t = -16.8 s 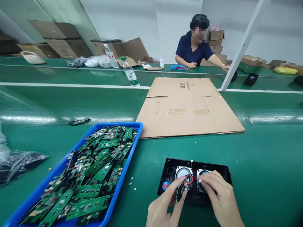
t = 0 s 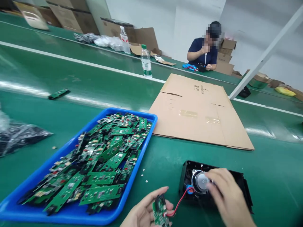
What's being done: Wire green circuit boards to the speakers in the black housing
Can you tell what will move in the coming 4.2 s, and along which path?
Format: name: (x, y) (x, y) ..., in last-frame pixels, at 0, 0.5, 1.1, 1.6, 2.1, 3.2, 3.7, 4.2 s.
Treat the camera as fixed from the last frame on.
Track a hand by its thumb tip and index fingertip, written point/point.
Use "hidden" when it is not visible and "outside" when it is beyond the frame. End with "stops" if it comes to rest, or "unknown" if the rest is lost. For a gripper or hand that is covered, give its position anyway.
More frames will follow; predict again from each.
right hand: (211, 185)/(203, 180) (225, 181)/(219, 185) (217, 186)/(213, 191) (215, 188)/(209, 196) (215, 190)/(210, 197) (207, 184)/(194, 170) (208, 184)/(197, 173) (225, 184)/(223, 186)

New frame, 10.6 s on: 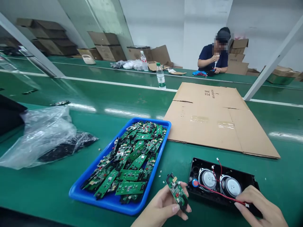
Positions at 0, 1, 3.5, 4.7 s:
green circuit board: (177, 192) (181, 191) (214, 195) hidden
left hand: (179, 206)/(184, 184) (169, 204)/(182, 179) (221, 195)/(221, 187) unknown

